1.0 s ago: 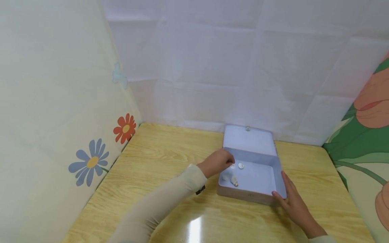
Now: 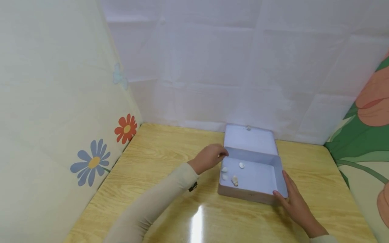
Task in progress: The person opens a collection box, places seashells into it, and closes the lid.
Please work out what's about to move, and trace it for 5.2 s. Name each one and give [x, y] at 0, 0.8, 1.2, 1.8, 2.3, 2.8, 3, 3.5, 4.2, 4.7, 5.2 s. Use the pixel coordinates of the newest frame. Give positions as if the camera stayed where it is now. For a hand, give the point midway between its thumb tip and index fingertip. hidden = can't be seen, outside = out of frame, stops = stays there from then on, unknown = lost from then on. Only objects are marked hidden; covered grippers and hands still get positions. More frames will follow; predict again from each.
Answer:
tiny white seashell: hidden hidden hidden hidden hidden hidden [207, 156] [215, 159] [227, 163] [233, 173] [233, 173]
left hand: [213, 155] [189, 157] [185, 162] [182, 165] [184, 163] [196, 158] [201, 158] [211, 158] [215, 160] [211, 159] [194, 160]

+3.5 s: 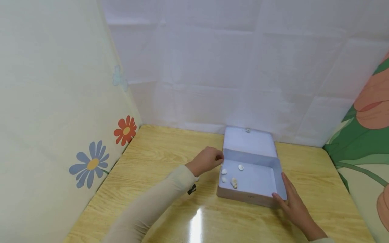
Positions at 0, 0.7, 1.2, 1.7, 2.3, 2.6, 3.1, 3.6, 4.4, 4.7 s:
tiny white seashell: [215, 161] [227, 165] [232, 175] stops
white seashell: [192, 172] [192, 172] [192, 172] [192, 172] [194, 170] [195, 168] [194, 171] [194, 172] [201, 166] [211, 160]
left hand: [210, 160] [215, 162] [210, 161] [194, 162] [186, 166] [185, 168] [184, 170] [183, 171] [191, 164] [199, 160]

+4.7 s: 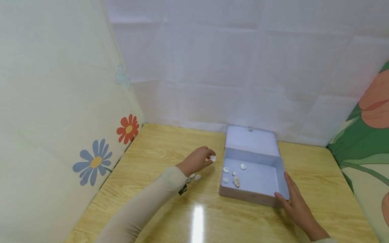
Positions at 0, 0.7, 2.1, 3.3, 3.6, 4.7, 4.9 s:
white seashell: [213, 159] [226, 159] [234, 166] [225, 175] stops
left hand: [201, 159] [215, 158] [223, 166] [191, 163] [186, 168] [181, 173] [183, 172]

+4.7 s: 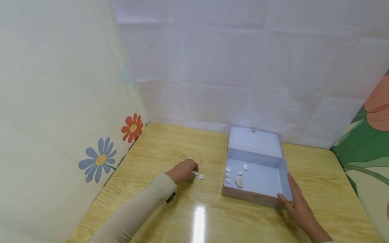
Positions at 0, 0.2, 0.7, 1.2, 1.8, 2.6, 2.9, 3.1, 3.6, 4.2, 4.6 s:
white seashell: [196, 173] [197, 172] [211, 162] [227, 161] [234, 166] [236, 168] [233, 179] stops
left hand: [184, 173] [186, 172] [200, 162] [216, 161] [223, 167] [224, 169] [224, 169] [222, 167] [207, 163] [192, 173] [191, 175]

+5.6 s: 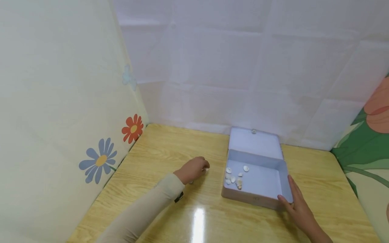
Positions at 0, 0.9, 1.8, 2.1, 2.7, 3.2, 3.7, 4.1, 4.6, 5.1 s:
white seashell: [207, 169] [229, 161] [233, 168] [233, 169] [237, 177] stops
left hand: [196, 168] [220, 160] [225, 167] [225, 168] [224, 168] [215, 163] [193, 165] [184, 175] stops

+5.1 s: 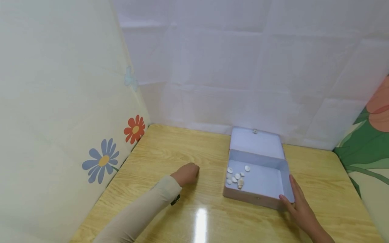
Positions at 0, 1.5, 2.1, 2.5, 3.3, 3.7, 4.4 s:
dark gray seashell: hidden [235, 166] [233, 175] stops
left hand: [184, 176] [224, 166] [224, 166] [224, 163] [213, 144] [217, 142] [218, 141]
right hand: [271, 182] [270, 182] [270, 182] [271, 182] [285, 162] [275, 152] [268, 151]

